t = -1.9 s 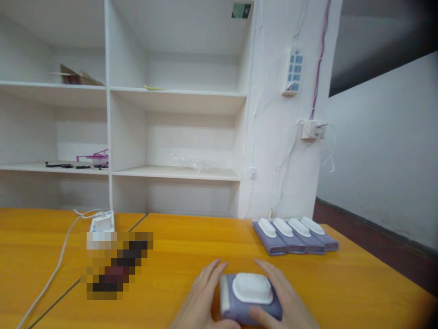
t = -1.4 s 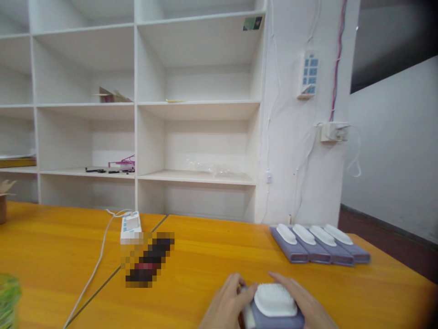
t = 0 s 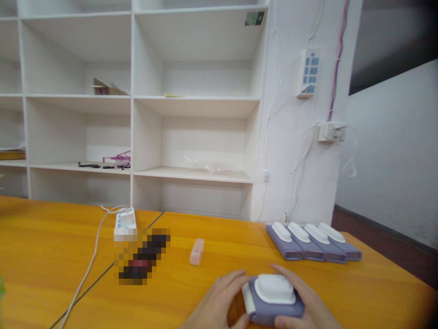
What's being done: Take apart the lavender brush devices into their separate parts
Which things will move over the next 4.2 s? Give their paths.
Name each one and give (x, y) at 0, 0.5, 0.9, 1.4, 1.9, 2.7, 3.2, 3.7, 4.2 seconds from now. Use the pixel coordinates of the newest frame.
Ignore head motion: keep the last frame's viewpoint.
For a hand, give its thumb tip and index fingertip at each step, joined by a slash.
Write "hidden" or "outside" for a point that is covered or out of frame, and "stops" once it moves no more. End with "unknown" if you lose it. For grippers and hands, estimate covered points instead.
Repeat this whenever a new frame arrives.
lavender brush device body: (275, 301) (264, 288) (265, 289) (264, 288) (266, 286) (269, 285) (262, 284) stops
small white roller: (248, 299) (249, 307) (252, 309) (252, 309) (254, 308) (254, 313) (228, 288) (205, 255) (202, 254)
white oval brush head: (275, 289) (259, 278) (261, 278) (260, 277) (261, 276) (264, 276) stops
left hand: (244, 324)/(252, 280) (246, 325)/(247, 287) (256, 328)/(248, 279) (252, 322)/(249, 282) (250, 320)/(248, 276) outside/(254, 278) (231, 307)/(234, 273) (206, 268)/(214, 259) (201, 258)/(208, 248)
right hand: (278, 318)/(273, 268) (262, 316)/(263, 270) (267, 319)/(264, 272) (266, 317)/(264, 270) (264, 313)/(264, 270) (269, 309)/(266, 269) (268, 309)/(269, 266) (269, 308)/(272, 263) (270, 308)/(272, 263)

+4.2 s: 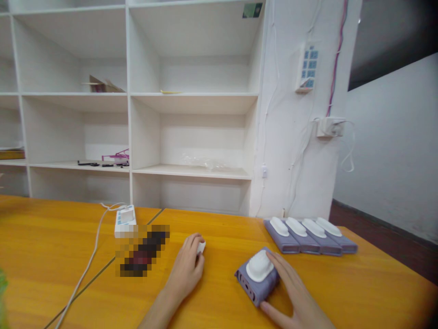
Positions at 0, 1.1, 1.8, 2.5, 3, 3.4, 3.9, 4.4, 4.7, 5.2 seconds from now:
lavender brush device body: (259, 277) (257, 278) (256, 278) (256, 278) (256, 278) (256, 278) (255, 280) (251, 286) (251, 281) (251, 291)
clear pinkish cap: (194, 246) (194, 246) (194, 246) (200, 250) (201, 250) (204, 248) (198, 245) stops
lavender end cap: hidden hidden hidden hidden hidden hidden hidden hidden (271, 274) (273, 292)
white oval brush head: (260, 265) (257, 268) (256, 268) (256, 268) (256, 268) (256, 268) (252, 270) (245, 276) (246, 275) (244, 288)
left hand: (200, 253)/(206, 242) (198, 245)/(198, 235) (197, 244)/(198, 231) (195, 243)/(198, 236) (196, 245)/(198, 240) (199, 244)/(198, 250) (192, 248)/(196, 240) outside/(235, 261) (244, 318)/(238, 261) outside/(242, 264)
right hand: (266, 299)/(269, 257) (268, 294)/(268, 259) (267, 292)/(267, 259) (267, 292)/(267, 259) (268, 294)/(268, 260) (268, 294)/(268, 259) (268, 296)/(265, 263) (266, 295)/(265, 264) (272, 271)/(263, 267) (268, 283)/(259, 285)

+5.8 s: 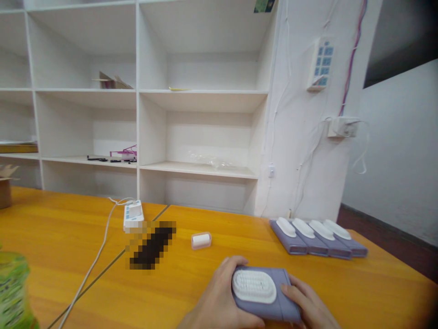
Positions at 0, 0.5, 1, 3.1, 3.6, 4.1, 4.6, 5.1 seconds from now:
lavender brush device body: (264, 293) (265, 293) (254, 294) (226, 269) stops
lavender end cap: (290, 295) (292, 294) (292, 290) (313, 315) (313, 315) (313, 315) (292, 304) (282, 312)
flat lavender insert plate: hidden hidden hidden (263, 278) (264, 304) (221, 266) (194, 243) (197, 252)
white oval brush head: (254, 286) (254, 281) (249, 283) (226, 258) stops
right hand: (280, 280)/(269, 277) (280, 274)/(279, 297) (285, 274)/(287, 296) (267, 305)/(261, 300) (271, 313)/(256, 296) (274, 320)/(258, 298) (280, 319)/(270, 281) outside/(267, 283)

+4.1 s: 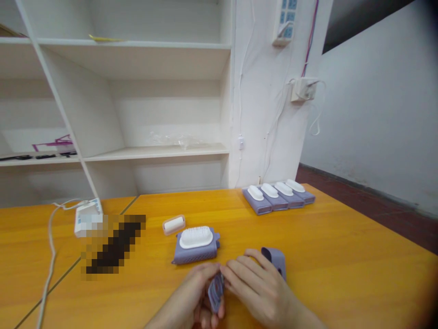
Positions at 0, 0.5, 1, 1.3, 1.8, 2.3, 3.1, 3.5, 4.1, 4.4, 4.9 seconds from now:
lavender brush device body: (196, 247) (196, 247) (196, 247) (196, 247) (196, 247) (196, 247) (196, 247) (196, 247) (202, 250) (233, 273) (235, 282)
lavender end cap: (276, 262) (258, 257) (250, 265) (249, 262) (235, 275) (235, 278) (268, 231) (246, 231) (227, 229) stops
flat lavender insert plate: (184, 256) (155, 235) (153, 246) stops
metal coil spring: hidden (220, 289) (220, 289) (202, 289) (182, 288) (181, 289) (140, 278) (143, 277) (148, 275) stops
white oval brush head: (196, 237) (196, 237) (196, 237) (196, 237) (196, 237) (196, 237) (196, 237) (196, 237) (201, 238) (230, 261) (232, 271)
right hand: (236, 287)/(223, 271) (245, 277)/(237, 247) (242, 293)/(237, 247) (243, 292)/(234, 248) (237, 318)/(223, 255) (232, 317)/(221, 256) (260, 244)/(262, 214) (250, 247)/(248, 224) (243, 263)/(233, 239) (247, 253)/(240, 237) (231, 276)/(233, 237)

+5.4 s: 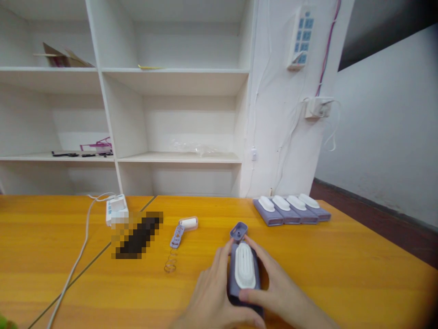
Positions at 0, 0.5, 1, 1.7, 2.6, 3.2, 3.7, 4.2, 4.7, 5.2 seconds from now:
lavender brush device body: (245, 281) (242, 284) (243, 288) (238, 274) (235, 274) (235, 278) (235, 277) (239, 261) (216, 238) (195, 236)
lavender end cap: (239, 231) (239, 231) (239, 231) (239, 231) (239, 231) (239, 231) (239, 231) (239, 231) (239, 231) (217, 226)
white oval brush head: (245, 266) (240, 277) (240, 270) (236, 267) (233, 264) (232, 268) (218, 245) (196, 235) (196, 235) (178, 240)
left hand: outside/(237, 241) outside/(236, 243) (256, 314)/(233, 241) (247, 304)/(233, 239) (238, 297)/(233, 244) (233, 295)/(230, 251) (219, 256)/(211, 234) (225, 265)/(226, 240) (220, 263)/(226, 263) (222, 261)/(228, 244)
right hand: (243, 297)/(245, 239) (245, 308)/(241, 244) (245, 293)/(241, 248) (248, 320)/(237, 244) (243, 312)/(237, 242) (243, 311)/(237, 243) (242, 313)/(241, 244) (245, 287)/(246, 239) (247, 260)/(244, 236) (228, 249)/(226, 226)

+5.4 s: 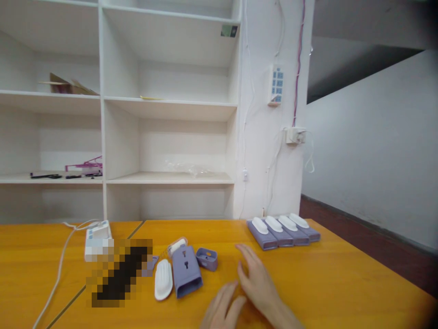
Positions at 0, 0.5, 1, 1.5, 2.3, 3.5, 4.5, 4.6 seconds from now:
lavender brush device with white head: (261, 233) (260, 239) (260, 299) (263, 320) (271, 317) (273, 303) (266, 305) (264, 306)
clear pinkish cap: hidden hidden (236, 299) (236, 325) (243, 327) (219, 277) stops
left hand: (240, 321)/(242, 296) outside/(240, 298) outside/(230, 275) outside/(242, 293) outside/(247, 293) outside/(253, 303) outside/(254, 296) outside/(251, 295)
right hand: (243, 264)/(238, 245) (261, 260)/(260, 241) (268, 325)/(266, 268) outside/(262, 278) outside/(268, 293) (283, 314)/(274, 275) outside/(259, 269) outside/(258, 270)

